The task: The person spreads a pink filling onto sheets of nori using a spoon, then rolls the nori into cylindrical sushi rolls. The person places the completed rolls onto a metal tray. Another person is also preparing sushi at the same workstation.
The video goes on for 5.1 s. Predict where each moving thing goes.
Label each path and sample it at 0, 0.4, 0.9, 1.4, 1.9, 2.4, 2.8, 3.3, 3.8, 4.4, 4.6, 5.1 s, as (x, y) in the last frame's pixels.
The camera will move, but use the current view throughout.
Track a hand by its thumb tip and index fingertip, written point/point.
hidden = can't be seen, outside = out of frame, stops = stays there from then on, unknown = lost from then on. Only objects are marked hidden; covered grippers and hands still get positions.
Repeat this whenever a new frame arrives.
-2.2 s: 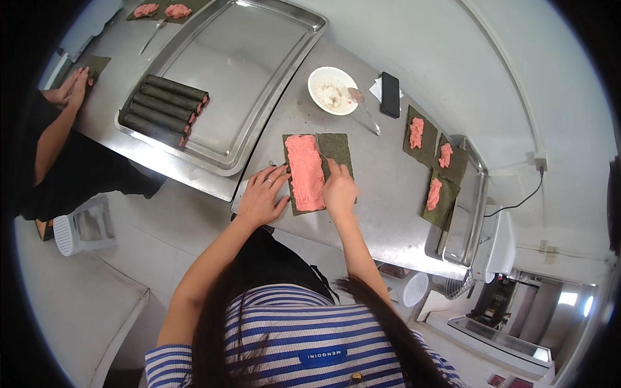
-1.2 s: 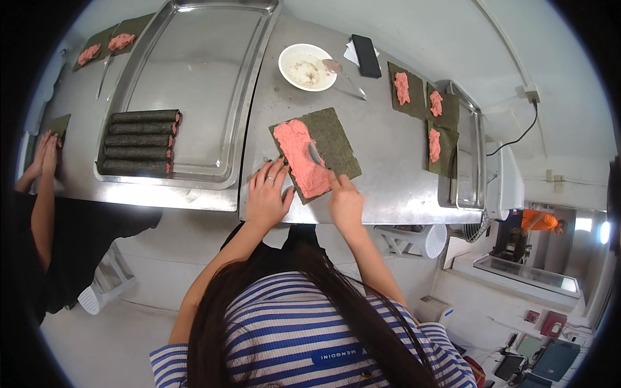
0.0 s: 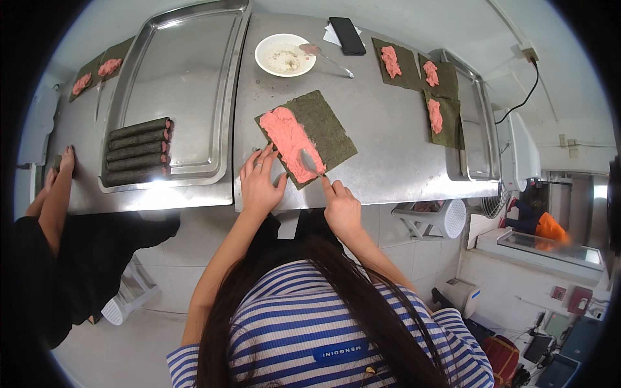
metal spoon: (315, 169) (321, 168) (327, 173) (320, 180) (292, 126) (304, 134) (314, 137) (297, 98) (283, 135) (299, 124) (291, 137) (296, 152)
left hand: (282, 177)/(275, 152) (281, 176)/(274, 147) (280, 175)/(268, 141) (281, 175)/(268, 143) stops
right hand: (332, 198)/(325, 180) (337, 199)/(332, 178) (341, 204)/(336, 185) (346, 190)/(334, 182) (317, 119)/(305, 121) (324, 120)/(313, 123) (331, 120)/(323, 124) (321, 99)/(312, 96) (308, 141)/(301, 133) (320, 144)/(314, 131) (318, 155)/(312, 141) (321, 165)/(313, 152)

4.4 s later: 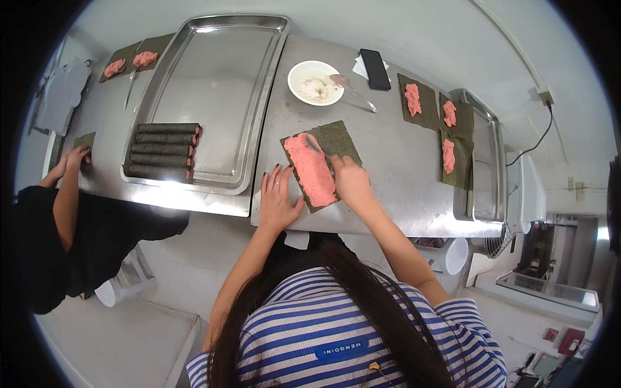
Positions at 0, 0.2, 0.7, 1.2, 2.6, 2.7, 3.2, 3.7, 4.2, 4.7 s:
metal spoon: (321, 151) (312, 162) (314, 177) (325, 192) (357, 188) (358, 187) (331, 174) (323, 154) (332, 186) (339, 196)
right hand: (337, 173)/(333, 160) (334, 183)/(331, 169) (336, 192)/(330, 179) (349, 206)/(342, 190) (378, 194)/(366, 188) (380, 191)/(368, 185) (356, 174)/(344, 172) (349, 159)/(337, 156) (360, 187)/(345, 184) (365, 198)/(352, 194)

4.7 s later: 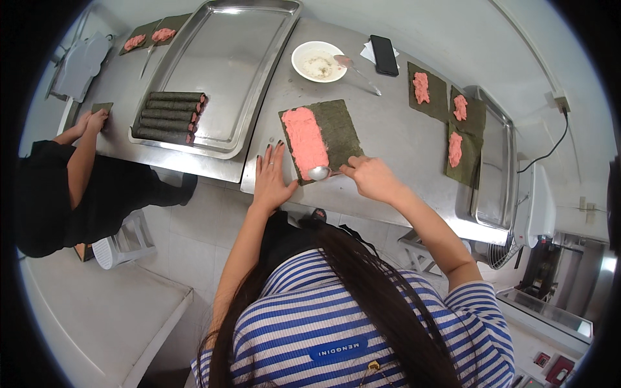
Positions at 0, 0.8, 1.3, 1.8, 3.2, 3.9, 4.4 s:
metal spoon: (332, 173) (330, 154) (333, 154) (327, 132) (302, 105) (322, 99) (328, 102)
right hand: (358, 178)/(346, 172) (356, 148)/(340, 145) (359, 147)/(357, 146) (343, 124)/(343, 125) (319, 102)/(318, 102) (336, 101)/(337, 99) (339, 101)/(345, 101)

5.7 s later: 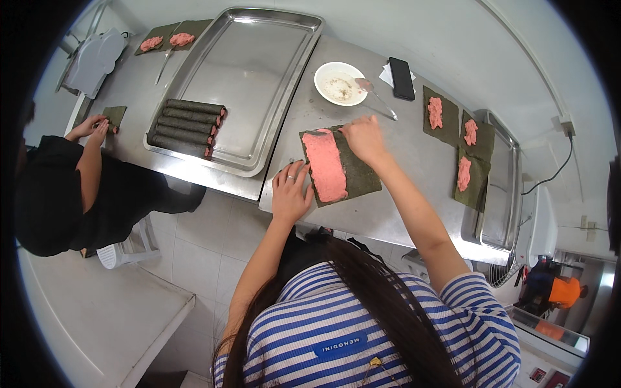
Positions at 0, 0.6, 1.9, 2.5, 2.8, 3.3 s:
metal spoon: (330, 131) (332, 128) (340, 133) (339, 140) (336, 182) (338, 191)
right hand: (342, 130)/(348, 132) (345, 127)/(347, 126) (354, 136)/(355, 138) (354, 143)/(354, 144) (351, 180)/(352, 179) (351, 184)/(351, 182)

